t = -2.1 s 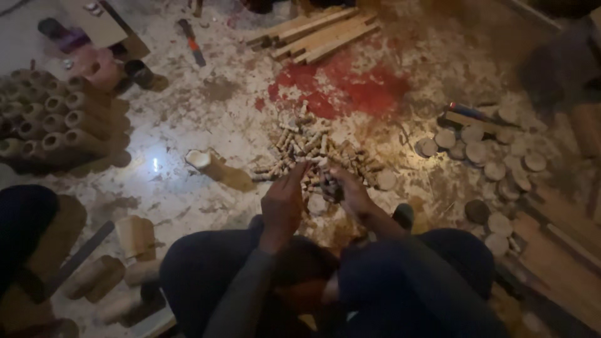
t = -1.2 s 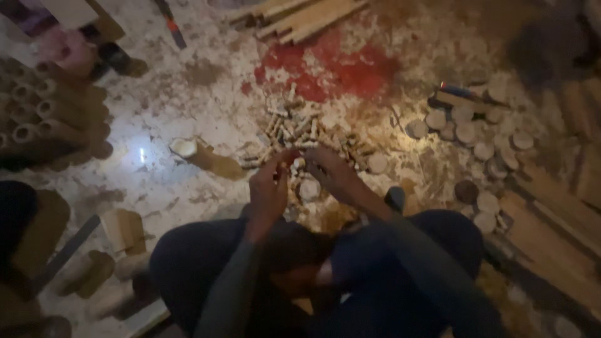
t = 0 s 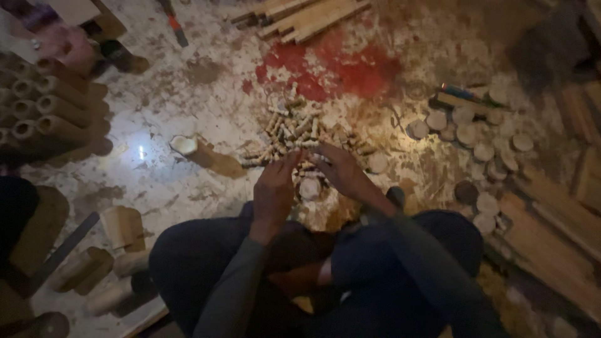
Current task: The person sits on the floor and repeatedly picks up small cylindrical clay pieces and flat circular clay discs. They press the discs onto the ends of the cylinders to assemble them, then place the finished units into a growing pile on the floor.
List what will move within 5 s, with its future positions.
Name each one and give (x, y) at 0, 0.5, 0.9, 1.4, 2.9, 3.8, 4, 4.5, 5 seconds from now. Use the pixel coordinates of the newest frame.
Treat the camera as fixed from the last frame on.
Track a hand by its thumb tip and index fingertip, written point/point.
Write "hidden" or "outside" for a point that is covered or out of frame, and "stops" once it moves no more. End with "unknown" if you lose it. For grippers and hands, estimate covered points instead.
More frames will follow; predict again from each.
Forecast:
small turned wooden peg: (316, 157) (319, 155) (315, 158) (307, 149) (317, 160) (315, 174) stops
reddish-brown sandpaper piece: (300, 157) (302, 159) (299, 157) (288, 152) (305, 153) (304, 176) (304, 168) (301, 171) (299, 174)
left hand: (288, 170)/(298, 149) (283, 174)/(298, 153) (285, 173)/(301, 151) (279, 165)/(285, 146) (294, 170)/(300, 148) (306, 180)/(308, 169) (295, 181)/(304, 158) (302, 179)/(304, 165) (304, 180)/(303, 167)
right hand: (314, 163)/(309, 152) (318, 157)/(315, 148) (311, 160)/(307, 152) (313, 160)/(306, 151) (312, 159)/(315, 160) (312, 177)/(307, 167) stops

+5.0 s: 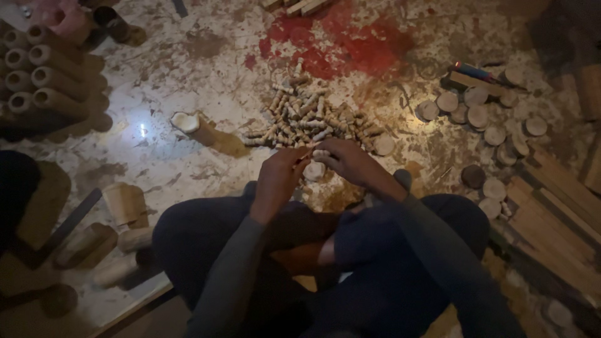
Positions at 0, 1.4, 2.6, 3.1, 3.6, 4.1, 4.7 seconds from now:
small turned wooden peg: (319, 154) (316, 142) (322, 136) (320, 136) (332, 131) (333, 138) (332, 138)
reddish-brown sandpaper piece: (303, 156) (286, 143) (304, 142) (306, 135) (302, 135) (303, 132) (293, 129)
left hand: (308, 162)/(307, 149) (286, 139)/(283, 129) (296, 155)/(308, 134) (296, 157)/(306, 132) (295, 157)/(305, 130) (283, 147)/(299, 122) (284, 146)/(293, 124)
right hand: (318, 160)/(315, 152) (318, 146)/(314, 143) (322, 140)/(318, 129) (324, 138)/(312, 132) (335, 128)/(326, 140) (340, 129)/(332, 147) (344, 129)/(341, 155)

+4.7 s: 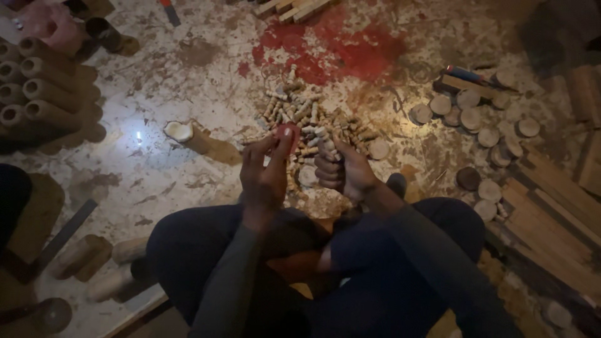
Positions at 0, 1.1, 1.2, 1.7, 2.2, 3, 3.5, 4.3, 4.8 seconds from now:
small turned wooden peg: (327, 144) (323, 164) (320, 152) (325, 138) (316, 146) (318, 149) (317, 152) (308, 147) (304, 149)
reddish-brown sandpaper piece: (287, 135) (294, 152) (297, 156) (304, 153) (308, 146) (313, 145) (305, 148) (296, 152) (293, 149)
left hand: (279, 152)/(287, 131) (286, 157)/(290, 141) (293, 162)/(298, 144) (298, 168)/(306, 148) (297, 162)/(306, 143) (294, 166)/(311, 139) (293, 165)/(305, 140) (296, 156)/(297, 140) (290, 152)/(295, 139)
right hand: (338, 134)/(336, 160) (321, 170)/(315, 168) (316, 158)/(314, 155) (322, 144)/(323, 136) (314, 157)/(307, 145) (316, 156)/(308, 149) (312, 159)/(310, 154) (310, 155)/(312, 145) (309, 161)/(311, 149)

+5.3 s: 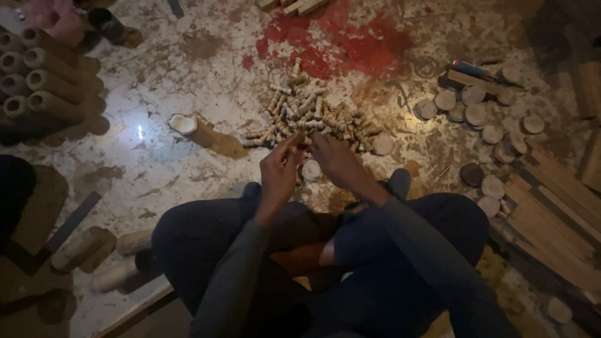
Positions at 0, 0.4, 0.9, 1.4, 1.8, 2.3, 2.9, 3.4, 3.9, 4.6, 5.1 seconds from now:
small turned wooden peg: (308, 141) (304, 145) (306, 141) (313, 144) (319, 146) (325, 132) (317, 149) (316, 142) (315, 137) (321, 146) (311, 147)
reddish-brown sandpaper piece: (297, 142) (295, 141) (294, 142) (291, 140) (310, 136) (295, 131) (304, 140) (310, 140) (289, 138) (309, 141) (300, 145)
left hand: (297, 149)/(298, 133) (294, 145)/(294, 133) (291, 146)/(293, 135) (287, 146)/(288, 137) (290, 157)/(308, 130) (282, 146)/(293, 124) (290, 152)/(304, 131) (296, 152)/(303, 135) (282, 148)/(286, 129) (294, 157)/(305, 134) (292, 159)/(302, 140)
right hand: (315, 151)/(317, 143) (309, 155)/(315, 150) (313, 153)/(314, 144) (319, 144)/(323, 127) (320, 145)/(316, 155) (330, 137)/(318, 151) (328, 149)/(318, 138) (328, 151)/(311, 136) (319, 146)/(311, 140) (312, 151)/(310, 137) (314, 157)/(313, 146)

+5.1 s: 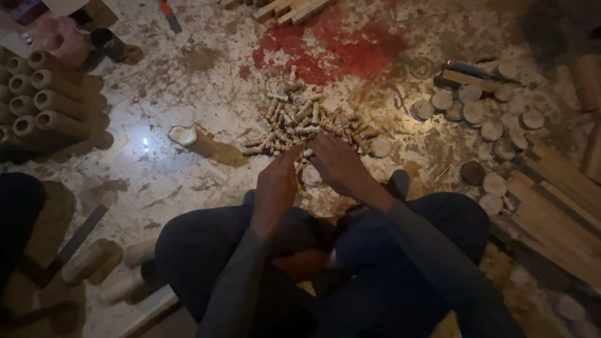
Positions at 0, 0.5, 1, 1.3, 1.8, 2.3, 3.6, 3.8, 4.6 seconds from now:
small turned wooden peg: (309, 152) (305, 156) (306, 148) (307, 146) (321, 143) (324, 144) (314, 147) (316, 140) (326, 135)
left hand: (291, 165)/(300, 145) (291, 164)/(301, 148) (292, 158)/(296, 143) (294, 159)/(296, 143) (292, 163)/(298, 145) (288, 158)/(290, 139) (284, 161)/(299, 136) (288, 156)/(300, 136) (282, 161)/(290, 137)
right hand: (312, 161)/(310, 151) (312, 164)/(309, 151) (314, 157)/(308, 145) (319, 154)/(310, 139) (316, 148)/(320, 136) (316, 152)/(319, 145) (313, 153)/(312, 139) (316, 146)/(316, 131) (327, 140)/(330, 129)

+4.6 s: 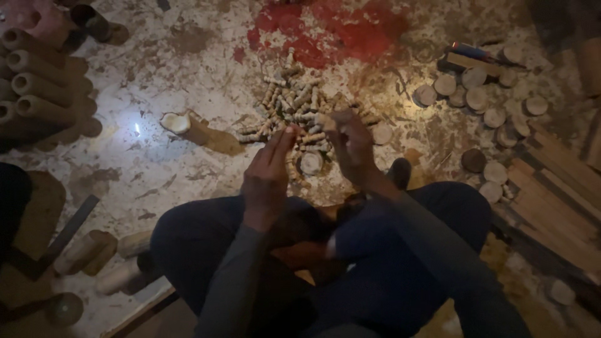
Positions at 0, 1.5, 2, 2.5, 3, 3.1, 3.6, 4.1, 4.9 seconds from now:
small turned wooden peg: (326, 123) (319, 134) (311, 126) (316, 132) (312, 127) (311, 129) (312, 127) (315, 130) (312, 137)
reddish-brown sandpaper piece: (293, 133) (307, 129) (297, 130) (306, 132) (294, 128) (302, 131) (289, 127) (299, 129) (295, 131)
left hand: (280, 151)/(289, 126) (294, 147)/(304, 123) (284, 143)/(290, 121) (289, 150)/(302, 124) (286, 143)/(289, 122) (289, 151)/(299, 125) (277, 141)/(285, 120) (288, 145)/(298, 122) (287, 143)/(293, 124)
right hand: (327, 128)/(330, 117) (315, 140)/(312, 128) (319, 133)/(315, 121) (316, 137)/(309, 126) (318, 132)/(310, 127) (316, 135)/(308, 130) (325, 131)/(315, 126) (316, 134)/(312, 137) (314, 139)/(306, 127)

